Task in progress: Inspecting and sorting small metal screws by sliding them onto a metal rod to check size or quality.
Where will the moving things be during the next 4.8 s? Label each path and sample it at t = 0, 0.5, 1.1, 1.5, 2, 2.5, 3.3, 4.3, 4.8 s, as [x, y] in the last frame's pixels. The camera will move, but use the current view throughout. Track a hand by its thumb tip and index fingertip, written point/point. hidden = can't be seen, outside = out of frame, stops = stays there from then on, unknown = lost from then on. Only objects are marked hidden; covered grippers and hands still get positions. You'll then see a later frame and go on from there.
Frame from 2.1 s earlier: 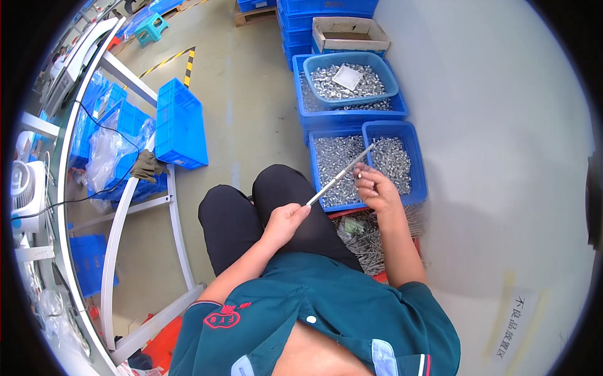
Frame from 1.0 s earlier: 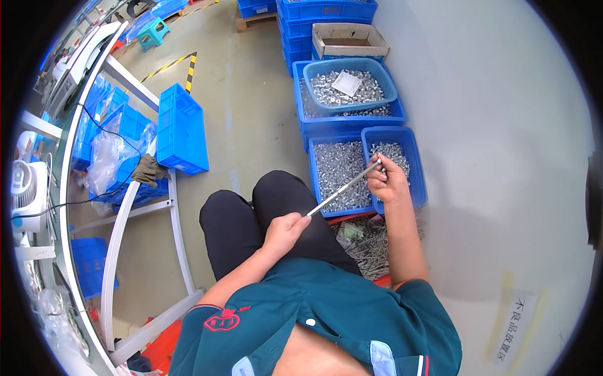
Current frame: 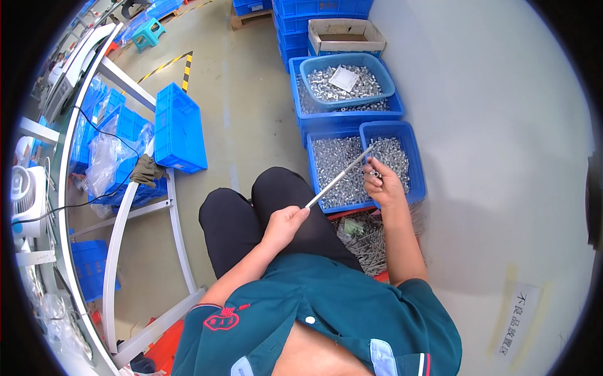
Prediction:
handful of small metal nuts: [375, 174] [383, 168] [379, 166] [377, 165] [379, 161] [375, 168] [370, 178] [376, 165] [380, 157]
right hand: [375, 160]/[370, 161] [383, 152]/[379, 153] [356, 180]/[346, 173] [384, 154]/[374, 162] [381, 144]/[375, 152] [351, 169]/[344, 171] [372, 164]/[364, 167] [377, 148]/[373, 158] [383, 144]/[366, 150]

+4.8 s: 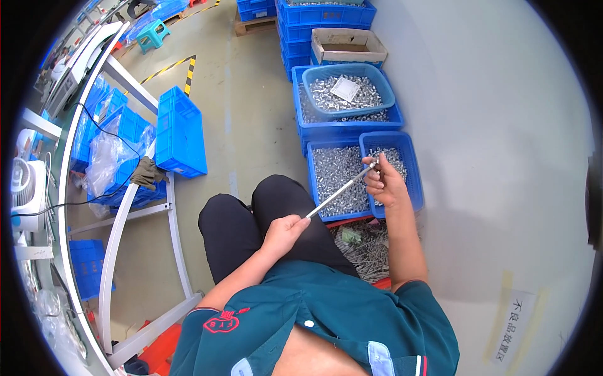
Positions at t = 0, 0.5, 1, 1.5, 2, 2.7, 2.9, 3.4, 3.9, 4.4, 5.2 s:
handful of small metal nuts: [379, 167] [374, 170] [356, 192] [367, 179] [379, 170] [366, 178] [366, 175] [381, 167] [377, 170] stops
right hand: [382, 154]/[365, 160] [381, 156]/[365, 153] [354, 175]/[339, 176] [372, 172]/[365, 171] [383, 156]/[376, 163] [365, 163]/[355, 166] [368, 168]/[357, 164] [386, 157]/[378, 161] [370, 160]/[358, 165] [379, 166]/[371, 162] [380, 157]/[373, 157]

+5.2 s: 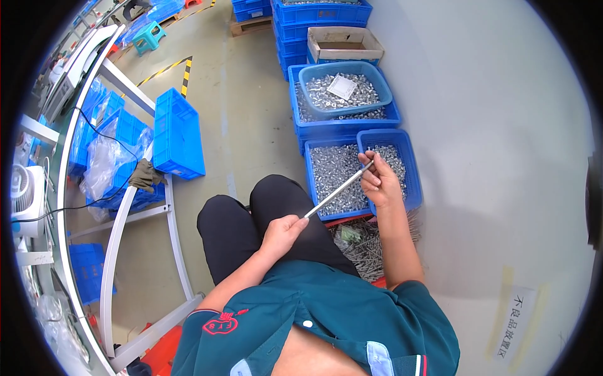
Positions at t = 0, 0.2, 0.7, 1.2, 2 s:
right hand: [378, 155]/[371, 155] [379, 156]/[371, 157] [372, 165]/[358, 166] [376, 172]/[373, 157] [378, 157]/[377, 146]

